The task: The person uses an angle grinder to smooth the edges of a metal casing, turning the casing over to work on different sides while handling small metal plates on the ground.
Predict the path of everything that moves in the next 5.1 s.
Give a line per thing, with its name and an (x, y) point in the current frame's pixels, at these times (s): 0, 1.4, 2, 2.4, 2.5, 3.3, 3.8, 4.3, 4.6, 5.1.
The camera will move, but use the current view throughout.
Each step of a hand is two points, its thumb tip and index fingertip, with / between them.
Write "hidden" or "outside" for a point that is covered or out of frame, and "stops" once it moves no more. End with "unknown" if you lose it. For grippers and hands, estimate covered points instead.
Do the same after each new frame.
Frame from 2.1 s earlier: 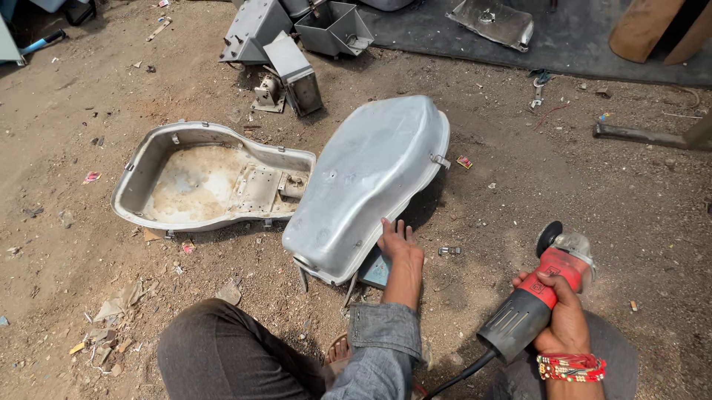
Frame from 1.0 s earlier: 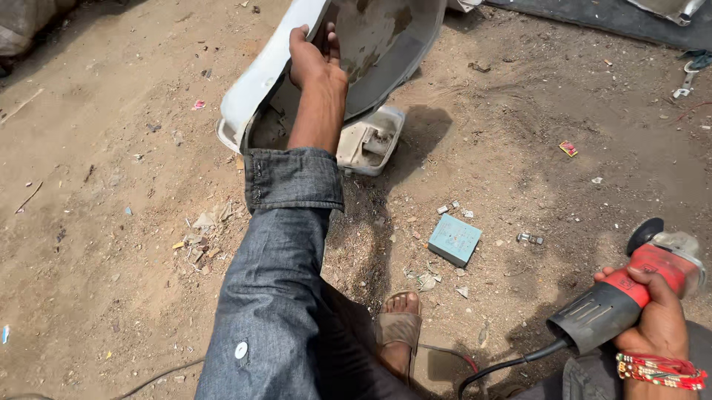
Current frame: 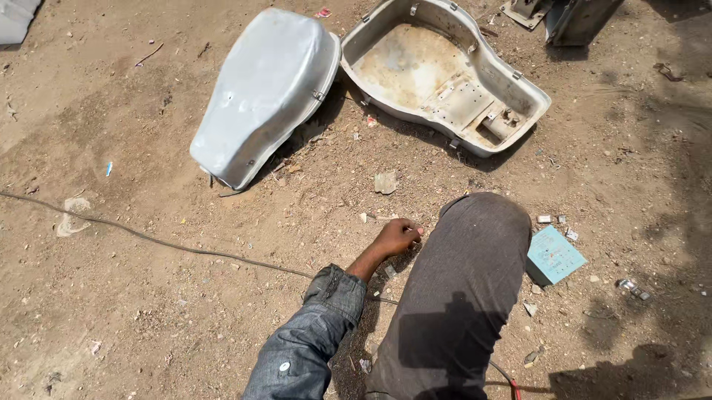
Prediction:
off-white metal casing with stained interior: (442, 76) (429, 73) (556, 109) (619, 162) (616, 173) (602, 174) (619, 184) (608, 168) (586, 174) (580, 197)
left hand: (419, 232)/(417, 235) (444, 185)/(443, 176) (638, 173)/(593, 144) (607, 291)/(636, 278) (636, 263)/(672, 248) (504, 166)/(494, 186) (542, 194)/(520, 197) (520, 176)/(503, 180) (483, 202)/(483, 218) (498, 247)/(501, 264)

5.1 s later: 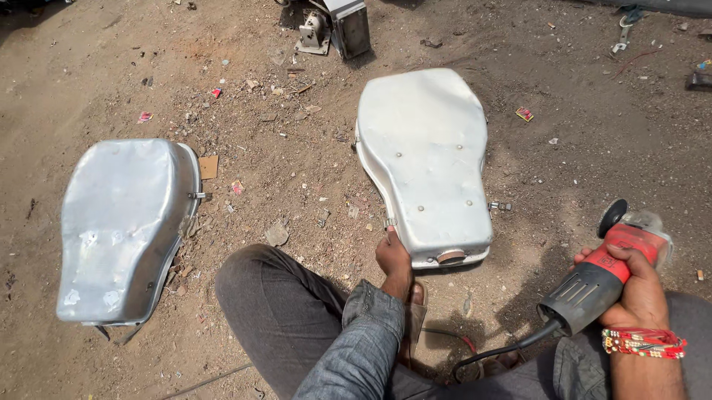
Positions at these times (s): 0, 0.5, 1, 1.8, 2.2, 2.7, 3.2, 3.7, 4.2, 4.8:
off-white metal casing with stained interior: (425, 164) (425, 177) (447, 209) (449, 195) (462, 205) (469, 211) stops
red and black angle grinder: (610, 267) (612, 269) (609, 271) (629, 296) (675, 342) (655, 298) (691, 285) (653, 276) (580, 292) (548, 281)
left hand: (391, 232)/(404, 243) (426, 271)/(415, 273) (476, 316)/(456, 317) (486, 277)/(530, 256) (520, 269)/(562, 256) (492, 197)/(480, 188) (553, 211)/(551, 227) (579, 329)/(559, 331) (561, 356)/(550, 314) (556, 327)/(551, 294)
right hand: (610, 250)/(599, 243) (619, 254)/(611, 243) (616, 253)/(604, 244) (629, 279)/(620, 277) (676, 330)/(672, 317) (671, 282)/(656, 274) (695, 277)/(688, 258) (635, 263)/(649, 260) (554, 289)/(565, 290) (530, 287)/(544, 292)

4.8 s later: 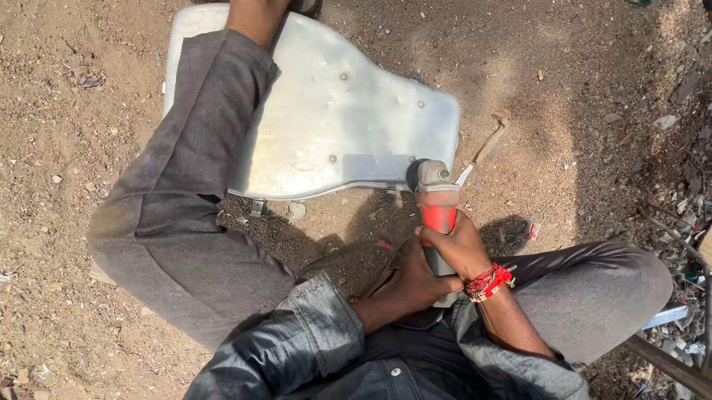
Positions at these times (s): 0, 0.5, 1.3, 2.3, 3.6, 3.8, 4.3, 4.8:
red and black angle grinder: (438, 217) (454, 213) (449, 208) (446, 207) (432, 210) (430, 204) (432, 215) (427, 214)
left hand: (466, 280)/(446, 232) (471, 288)/(456, 227) (468, 271)/(445, 221) (465, 269)/(444, 225) (450, 267)/(431, 227) (446, 267)/(428, 230) (450, 278)/(431, 239) (445, 272)/(422, 225)
right hand: (425, 231)/(435, 221) (434, 226)/(447, 217) (429, 218)/(439, 213) (428, 217)/(437, 211) (414, 222)/(429, 211) (412, 221)/(428, 209) (412, 228)/(430, 216) (405, 223)/(423, 211)

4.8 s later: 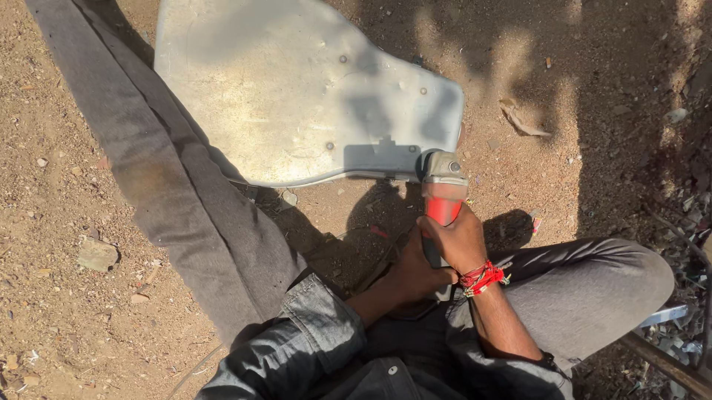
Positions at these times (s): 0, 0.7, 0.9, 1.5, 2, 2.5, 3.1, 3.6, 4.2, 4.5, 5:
red and black angle grinder: (443, 208) (440, 199) (438, 200) (443, 196) (441, 201) (441, 201) (442, 197) (438, 197) (439, 196) stops
left hand: (456, 271)/(434, 218) (455, 269)/(434, 219) (454, 268)/(435, 219) (456, 267)/(438, 216) (460, 264)/(437, 216) (460, 265)/(438, 214) (462, 260)/(439, 211) (463, 259)/(437, 209) (465, 258)/(437, 206) stops

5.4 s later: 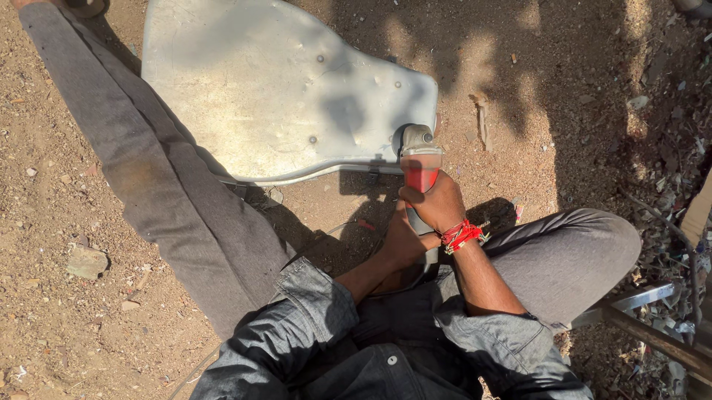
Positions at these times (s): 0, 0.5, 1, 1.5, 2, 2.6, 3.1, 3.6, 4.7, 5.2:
red and black angle grinder: (419, 179) (420, 179) (414, 172) (421, 172) (420, 171) (417, 171) (416, 170) (415, 167) (417, 160) (420, 164)
left hand: (446, 237)/(424, 196) (446, 236)/(423, 192) (434, 236)/(419, 188) (440, 232)/(419, 184) (440, 232)/(420, 184) (437, 232)/(419, 185) (435, 231)/(419, 184) (434, 227)/(416, 182) (431, 223)/(406, 186) unknown
right hand: (404, 192)/(411, 182) (403, 191)/(414, 186) (399, 187)/(414, 184) (403, 184)/(414, 183) (404, 185)/(414, 184) (400, 185)/(415, 183) (399, 185)/(414, 180) (399, 183)/(414, 178) (385, 172)/(391, 157) unknown

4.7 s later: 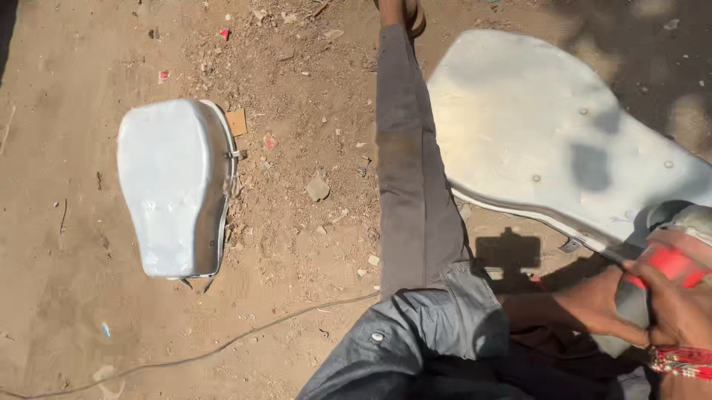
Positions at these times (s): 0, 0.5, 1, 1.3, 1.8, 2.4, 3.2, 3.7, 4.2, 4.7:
red and black angle grinder: (665, 264) (664, 273) (664, 281) (683, 348) (690, 355) (687, 359) (692, 355) (691, 350) (687, 346) (687, 343)

